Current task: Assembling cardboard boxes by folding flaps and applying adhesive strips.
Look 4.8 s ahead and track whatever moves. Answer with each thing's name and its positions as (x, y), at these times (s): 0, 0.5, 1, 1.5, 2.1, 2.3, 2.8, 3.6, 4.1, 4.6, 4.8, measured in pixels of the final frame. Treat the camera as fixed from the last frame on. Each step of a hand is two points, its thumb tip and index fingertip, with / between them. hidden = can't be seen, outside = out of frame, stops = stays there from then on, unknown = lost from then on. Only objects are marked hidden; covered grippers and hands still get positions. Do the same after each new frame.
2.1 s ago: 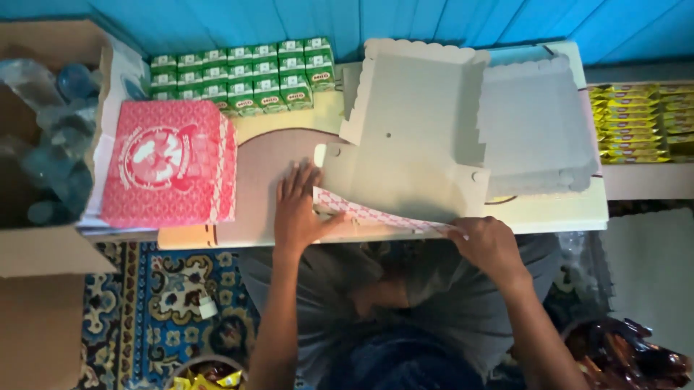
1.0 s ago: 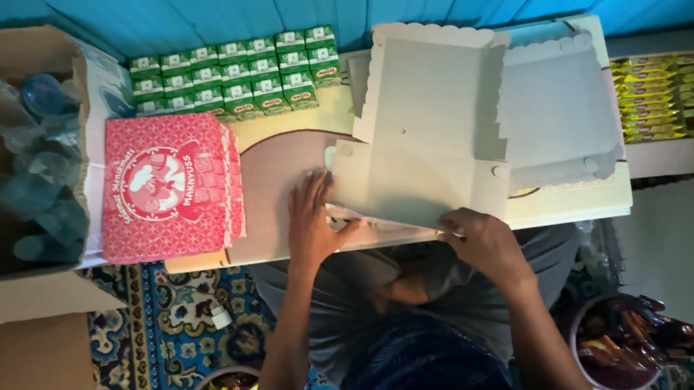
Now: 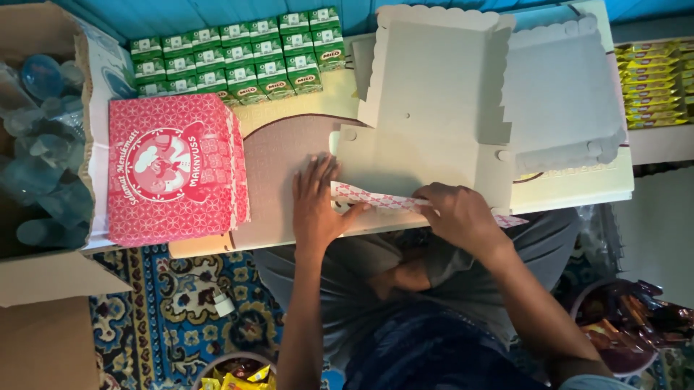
left hand: (371, 207)/(340, 163) (370, 208)/(340, 163) (354, 191)/(334, 198) (360, 194)/(337, 196) (360, 192)/(338, 194) (361, 192)/(338, 194) (345, 199)/(341, 201) (342, 204)/(345, 190) (349, 198)/(344, 185) (395, 225)/(394, 206) (388, 217)/(384, 209)
right hand: (421, 213)/(419, 196) (414, 207)/(413, 194) (418, 200)/(420, 181) (466, 216)/(474, 203) (472, 211)/(481, 201) (468, 207)/(478, 198) (463, 246)/(465, 229) (465, 228)/(465, 221) (465, 217)/(468, 212) (465, 227)/(458, 220) (464, 223)/(453, 219)

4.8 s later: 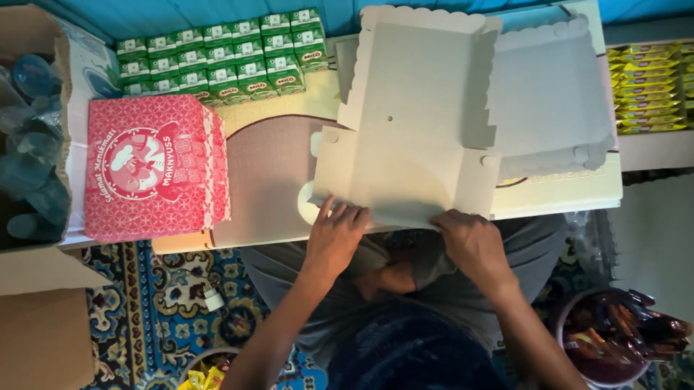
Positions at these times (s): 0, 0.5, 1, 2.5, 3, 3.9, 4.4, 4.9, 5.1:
cardboard box blank with scalloped lid and pink print: (412, 127) (411, 129) (413, 132) (381, 185) (379, 177) (378, 171) (380, 164) stops
left hand: (369, 219)/(365, 211) (354, 214)/(364, 203) (353, 217)/(363, 205) (271, 222)/(285, 193) (344, 252)/(351, 222) (330, 256)/(321, 225) (332, 248)/(324, 214) (326, 237)/(321, 203) (323, 238)/(318, 204)
right hand: (444, 228)/(434, 222) (440, 221)/(437, 213) (438, 230)/(436, 219) (365, 328)/(362, 294) unknown

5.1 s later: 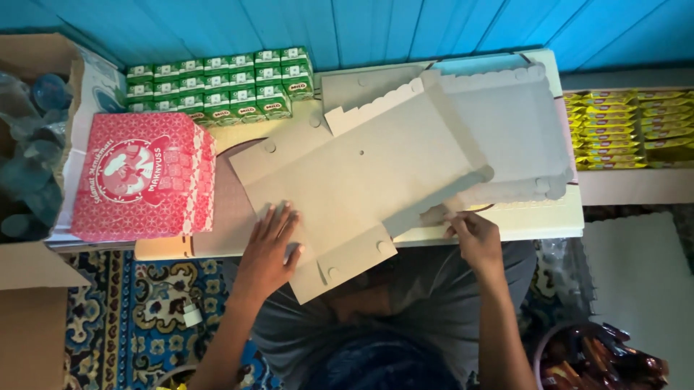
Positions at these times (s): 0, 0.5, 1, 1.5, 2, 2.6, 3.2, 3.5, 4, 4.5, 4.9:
left hand: (302, 247)/(299, 215) (301, 252)/(297, 220) (297, 251)/(296, 219) (288, 236)/(284, 205) (321, 233)/(318, 201) (386, 171)/(375, 140) (389, 170)/(377, 139) stops
right hand: (457, 218)/(450, 218) (449, 193)/(449, 196) (459, 211)/(460, 205) (449, 232)/(452, 227) (462, 225)/(458, 226) (457, 224)/(464, 221) (448, 226)/(463, 217) (428, 227)/(450, 215) (419, 234)/(442, 217) (411, 235)/(430, 216) (410, 234)/(425, 220)

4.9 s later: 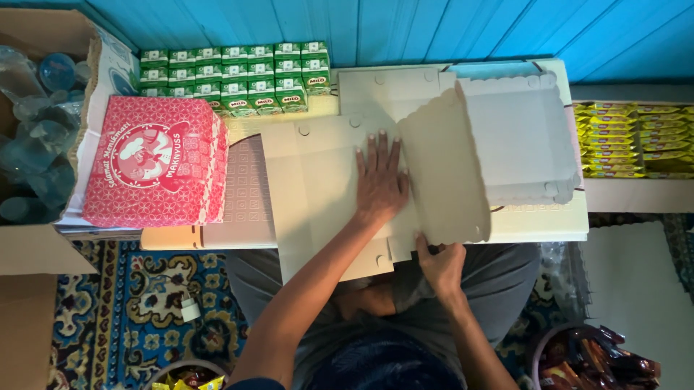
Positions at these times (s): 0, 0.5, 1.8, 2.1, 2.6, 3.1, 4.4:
left hand: (405, 173)/(397, 140) (404, 174)/(397, 140) (413, 221)/(407, 188) (416, 221)/(410, 188) (416, 221)/(410, 187) (411, 217)/(408, 183) (404, 176)/(397, 143)
right hand: (422, 237)/(436, 223) (432, 232)/(433, 234) (434, 229)/(436, 229) (430, 223)/(431, 249) (428, 225)/(431, 230) (430, 225)/(432, 233) (435, 231)/(446, 222)

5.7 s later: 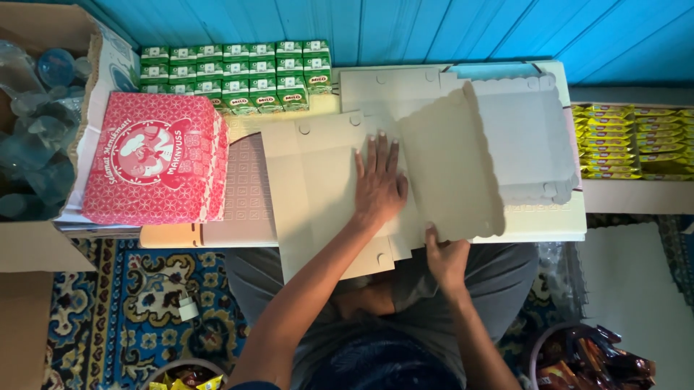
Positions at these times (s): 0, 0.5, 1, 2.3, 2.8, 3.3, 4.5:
left hand: (403, 175)/(395, 142) (402, 177)/(394, 143) (401, 177)/(393, 142) (403, 175)/(394, 142) (416, 201)/(409, 169) (415, 203)/(409, 170) (410, 214)/(402, 183)
right hand: (433, 230)/(439, 225) (433, 232)/(441, 221) (432, 228)/(432, 235) (423, 230)/(430, 217) (431, 228)/(438, 219) (427, 224)/(435, 214) (417, 221)/(424, 220)

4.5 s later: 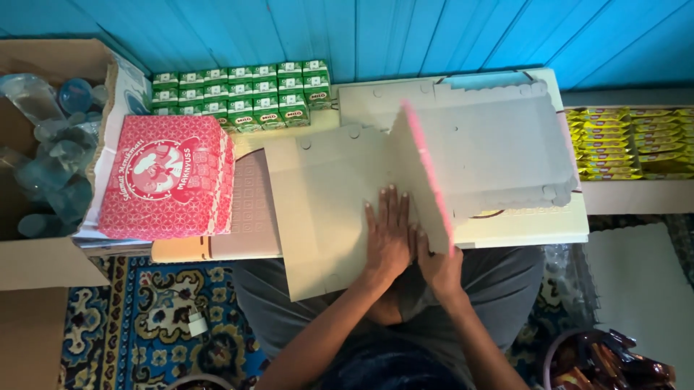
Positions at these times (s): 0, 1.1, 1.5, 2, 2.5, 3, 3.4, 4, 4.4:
cardboard box blank with scalloped lid and pink print: (382, 197) (402, 182) (400, 182) (395, 168) stops
left hand: (414, 226)/(406, 196) (391, 204)/(389, 174) (348, 166)/(341, 131) (356, 144)/(332, 123) (350, 144)/(335, 142) (347, 145)/(335, 144) (345, 147)/(331, 143) (348, 142)/(330, 152) (346, 147)/(340, 140)
right hand: (421, 232)/(429, 231) (466, 180)/(467, 180) (438, 139)/(442, 134) (428, 134)/(435, 118) (423, 131)/(437, 131) (418, 129)/(445, 136) (427, 132)/(428, 125) (418, 130)/(432, 135) (430, 141)/(429, 136)

